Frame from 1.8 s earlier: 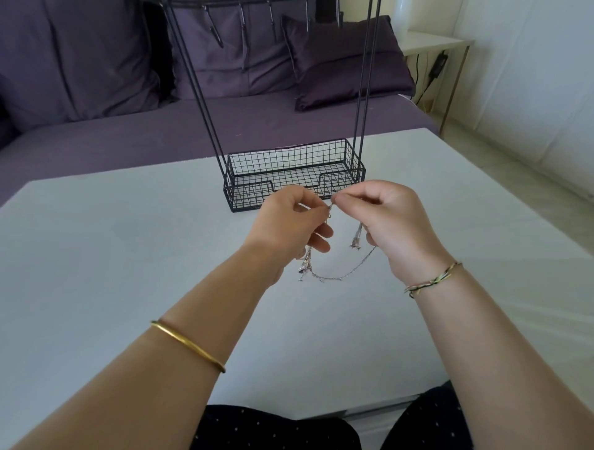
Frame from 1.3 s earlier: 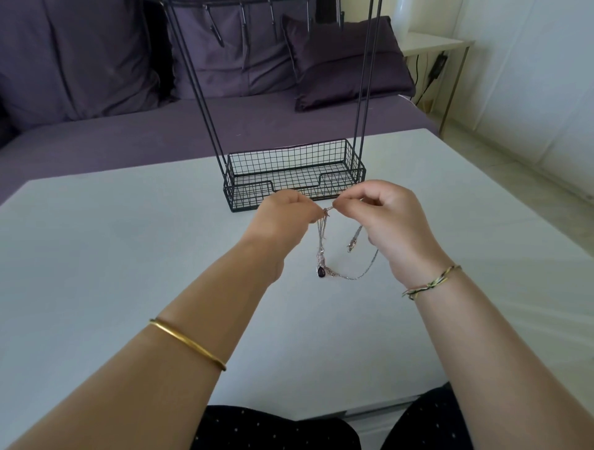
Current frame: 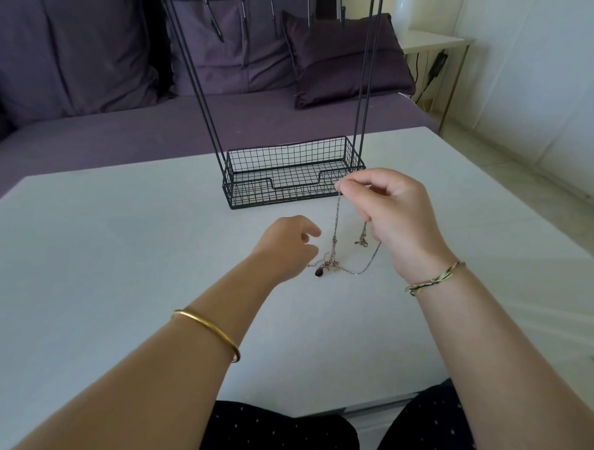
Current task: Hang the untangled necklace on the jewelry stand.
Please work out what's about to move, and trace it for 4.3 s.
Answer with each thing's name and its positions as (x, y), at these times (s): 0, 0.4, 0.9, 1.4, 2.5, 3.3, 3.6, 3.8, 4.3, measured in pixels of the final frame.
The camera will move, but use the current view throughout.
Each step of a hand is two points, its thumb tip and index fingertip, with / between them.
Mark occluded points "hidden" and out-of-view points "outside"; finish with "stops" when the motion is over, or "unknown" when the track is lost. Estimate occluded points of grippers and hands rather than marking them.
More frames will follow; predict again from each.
tangled thin chain necklaces with pendants: (332, 258) (330, 259) (318, 244) (319, 247) (322, 254) stops
left hand: (312, 244)/(321, 231) (325, 239)/(334, 239) (300, 225)/(303, 226) (306, 221)/(313, 224) (322, 215)/(331, 221) (318, 217)/(329, 222) (335, 222)/(332, 221) (328, 218)/(326, 219) (322, 211)/(327, 220)
right hand: (343, 180)/(339, 183) (359, 170)/(354, 176) (392, 196)/(384, 205) (404, 187)/(398, 189) (346, 214)/(347, 212) (358, 208)/(352, 214) (358, 203)/(353, 209) (358, 205)/(353, 209) (344, 207)/(340, 212)

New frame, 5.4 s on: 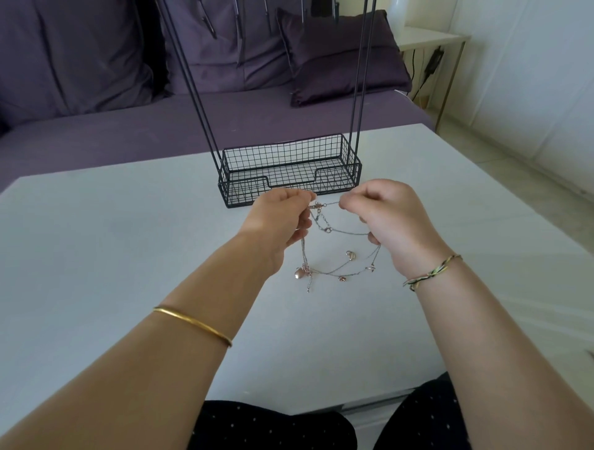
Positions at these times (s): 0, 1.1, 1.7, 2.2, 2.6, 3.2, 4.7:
tangled thin chain necklaces with pendants: (323, 251) (323, 253) (314, 260) (304, 259) (304, 261) (306, 244) (333, 251)
left hand: (307, 194)/(317, 197) (288, 209)/(298, 217) (275, 219)/(287, 222) (265, 212)/(276, 213) (251, 232)/(260, 221) (243, 216)/(235, 189) (335, 225)/(343, 234)
right hand: (343, 199)/(341, 206) (370, 165)/(369, 193) (375, 172)/(372, 195) (369, 175)/(371, 194) (393, 148)/(392, 177) (344, 228)/(347, 236) (355, 158)/(346, 165)

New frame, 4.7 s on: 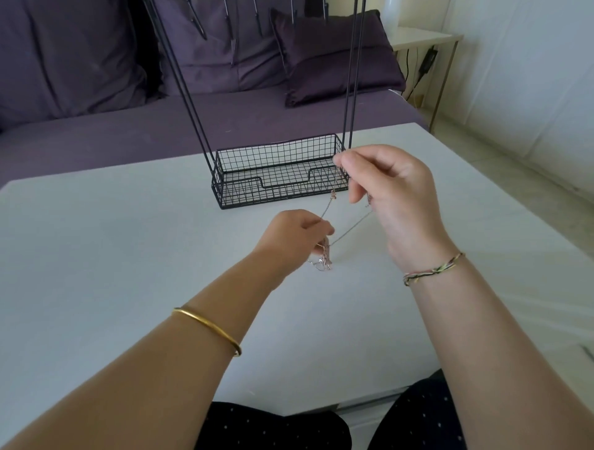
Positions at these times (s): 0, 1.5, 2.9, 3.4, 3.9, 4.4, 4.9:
tangled thin chain necklaces with pendants: (326, 251) (290, 242) (298, 253) (302, 255) (314, 247) (313, 248) (303, 257)
left hand: (328, 225)/(336, 234) (281, 197)/(287, 201) (298, 193)/(307, 196) (313, 199)/(315, 204) (304, 223)/(306, 223) (271, 214)/(282, 215) (318, 214)/(317, 218)
right hand: (345, 158)/(337, 165) (384, 212)/(373, 211) (324, 210)/(314, 209) (320, 210)/(318, 217) (342, 184)/(342, 189) (341, 189)/(339, 195) (330, 197)/(325, 198)

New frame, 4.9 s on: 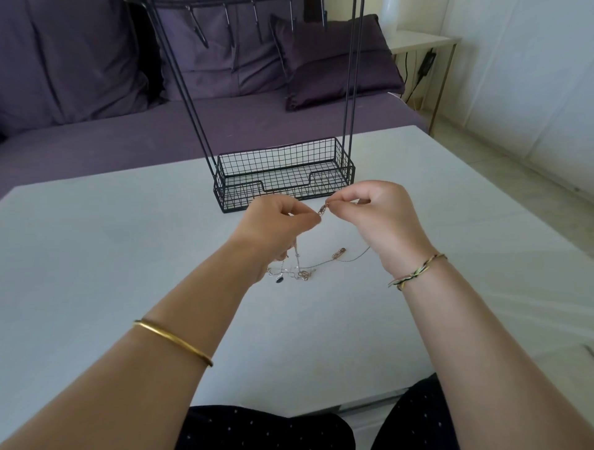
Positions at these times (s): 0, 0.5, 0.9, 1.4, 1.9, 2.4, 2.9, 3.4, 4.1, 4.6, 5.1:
tangled thin chain necklaces with pendants: (304, 260) (307, 257) (309, 257) (312, 264) (305, 251) (299, 247) (310, 242) (299, 238) (291, 235) (299, 238) (313, 253)
left hand: (319, 217)/(318, 222) (305, 203)/(309, 207) (313, 202)/(316, 207) (289, 215)/(296, 218) (285, 207)/(290, 213) (285, 212)/(284, 220) (294, 240)/(305, 242) (282, 223)/(286, 224) (253, 204)/(266, 207) (276, 195)/(286, 203) (302, 202)/(312, 212)
right hand: (330, 200)/(326, 202) (325, 213)/(326, 220) (331, 213)/(333, 222) (369, 184)/(361, 180) (334, 214)/(339, 220) (353, 194)/(348, 200) (403, 159)/(396, 159) (405, 163)/(399, 168) (390, 229)/(382, 231) (397, 250)/(390, 253) (348, 230)/(330, 226)

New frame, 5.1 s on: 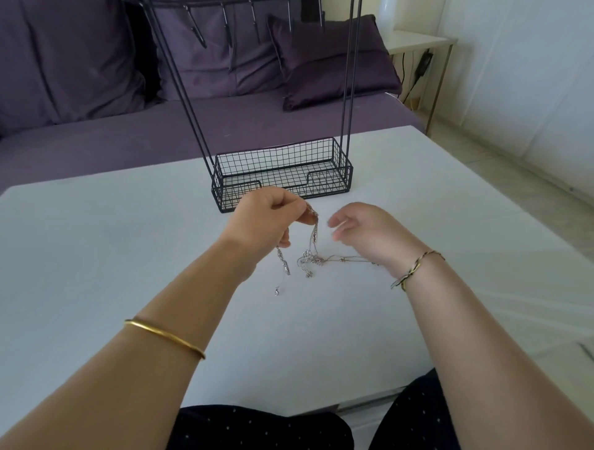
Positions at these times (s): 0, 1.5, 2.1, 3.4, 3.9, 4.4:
tangled thin chain necklaces with pendants: (311, 252) (331, 251) (313, 243) (331, 241) (327, 244) (322, 241)
left hand: (300, 202)/(310, 212) (245, 203)/(262, 205) (209, 194)/(224, 183) (303, 253)/(300, 264) (302, 225)/(310, 218) (299, 200)/(309, 208)
right hand: (345, 230)/(328, 225) (385, 198)/(377, 194) (339, 231)/(341, 235) (337, 179)/(332, 202) (333, 176)/(329, 201) (361, 203)/(364, 215)

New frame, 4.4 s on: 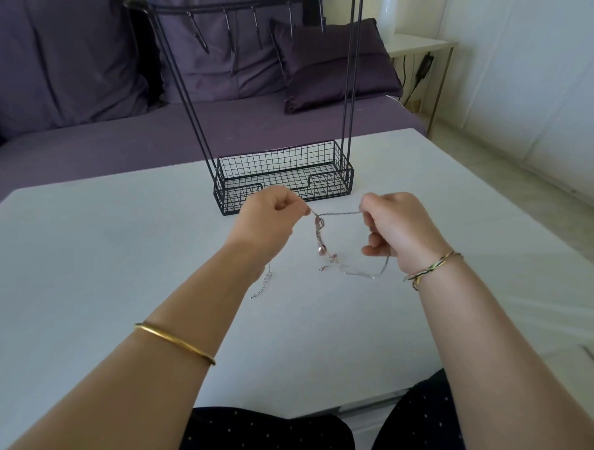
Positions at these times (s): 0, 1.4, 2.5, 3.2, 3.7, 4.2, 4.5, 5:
tangled thin chain necklaces with pendants: (323, 244) (346, 265) (338, 259) (322, 262) (321, 260) (324, 262) (322, 266) (324, 269)
left hand: (301, 203)/(310, 211) (332, 237)/(331, 229) (313, 226)/(316, 236) (310, 231)/(313, 230) (303, 222)/(309, 220) (318, 231)/(327, 221) (326, 231)/(322, 237) (303, 228)/(311, 234)
right hand: (362, 206)/(365, 218) (339, 223)/(333, 227) (325, 230)/(321, 237) (324, 225)/(321, 231) (320, 232)/(323, 234) (325, 232)/(327, 230) (322, 235)/(324, 234) (340, 232)/(327, 221)

